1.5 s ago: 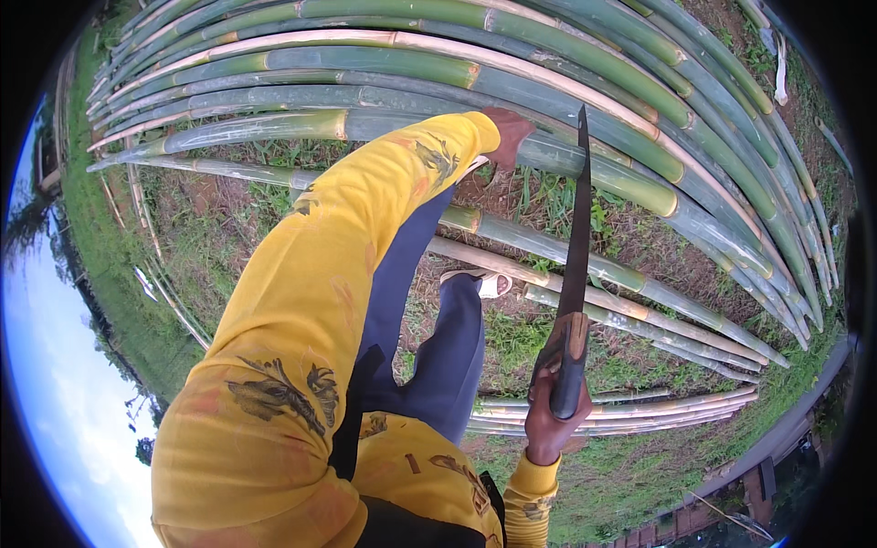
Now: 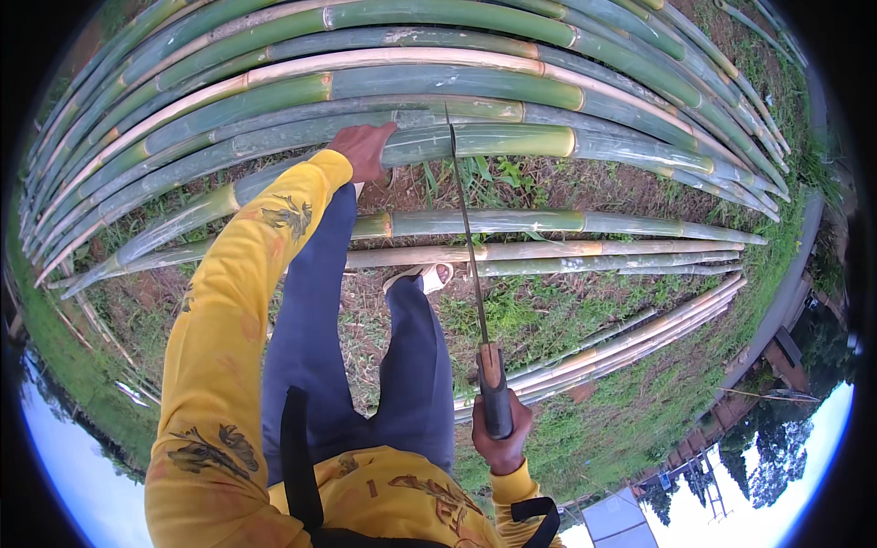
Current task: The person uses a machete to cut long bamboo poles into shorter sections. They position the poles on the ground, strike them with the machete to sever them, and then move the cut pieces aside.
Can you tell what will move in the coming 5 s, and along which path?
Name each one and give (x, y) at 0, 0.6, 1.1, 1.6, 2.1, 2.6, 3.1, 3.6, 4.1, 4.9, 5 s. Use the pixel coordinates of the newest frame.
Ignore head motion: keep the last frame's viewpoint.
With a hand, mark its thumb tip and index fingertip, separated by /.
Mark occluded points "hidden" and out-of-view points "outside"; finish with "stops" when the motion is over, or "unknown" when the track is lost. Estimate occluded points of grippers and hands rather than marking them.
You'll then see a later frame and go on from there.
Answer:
hand saw with black and orange handle: (478, 295) (488, 296) (491, 338) (469, 293) (487, 354) (463, 273) (466, 309) (484, 345) (469, 277) (480, 331) (494, 345)
thick green bamboo pole: (343, 155) (350, 178) (337, 222) (336, 222) (334, 224) (331, 223) (328, 223) (324, 220) (320, 220) (278, 221) (277, 215)
left hand: (379, 174)/(390, 130) (392, 199)/(397, 163) (404, 231)/(406, 195) (404, 231)/(407, 198) (404, 232)/(405, 199) (406, 228)/(407, 198) (405, 227)/(408, 195) (400, 223)/(403, 191) (403, 223)/(404, 190) (398, 211)/(398, 178) (395, 201)/(394, 170)
right hand: (477, 390)/(483, 381) (485, 393)/(491, 385) (491, 423)/(500, 415) (476, 385)/(483, 376) (487, 427)/(493, 415) (481, 357)/(485, 349) (471, 389)/(476, 374) (481, 431)/(487, 412) (470, 348)/(474, 341) (480, 407)/(487, 399) (493, 432)/(499, 420)

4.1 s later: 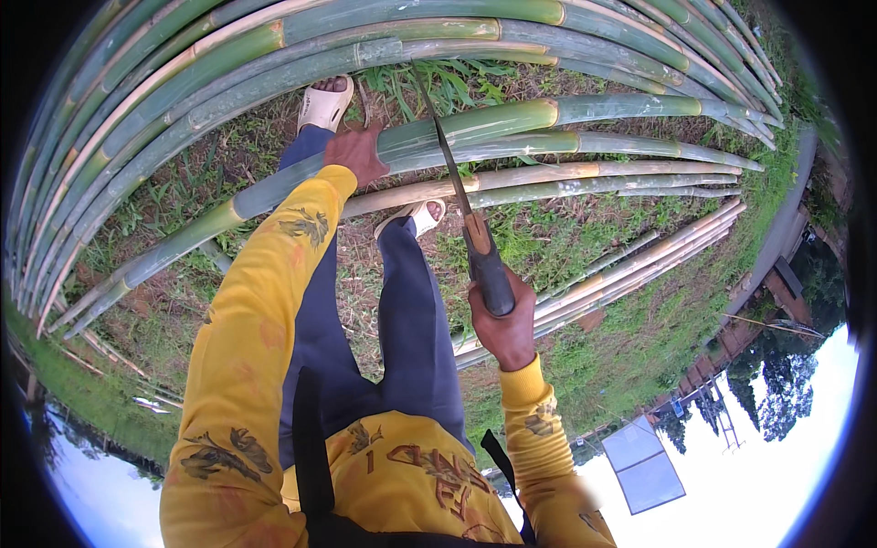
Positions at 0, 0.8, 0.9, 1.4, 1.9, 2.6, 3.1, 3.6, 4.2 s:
hand saw with black and orange handle: (463, 203) (484, 268) (501, 282) (584, 363) (610, 403) (559, 385) (358, 173) (359, 200) (331, 369)
thick green bamboo pole: (288, 181) (243, 193) (241, 187) (324, 140) (287, 174) (254, 310) (283, 333) (297, 327) (255, 392)
left hand: (379, 166)/(374, 131) (372, 154)/(366, 120) (366, 145)/(360, 113) (338, 160)/(330, 117) (312, 186)/(299, 141) (369, 284)/(363, 262) (386, 321)/(384, 312) (398, 321)/(395, 314) (403, 379)/(400, 371)
right hand: (475, 288)/(478, 281) (497, 354)/(503, 344) (515, 380)/(519, 366) (533, 410)/(535, 404) (551, 404)/(551, 405) (543, 330)/(570, 305) (436, 141)/(423, 119) (431, 177)/(425, 149) (300, 397)/(298, 376)

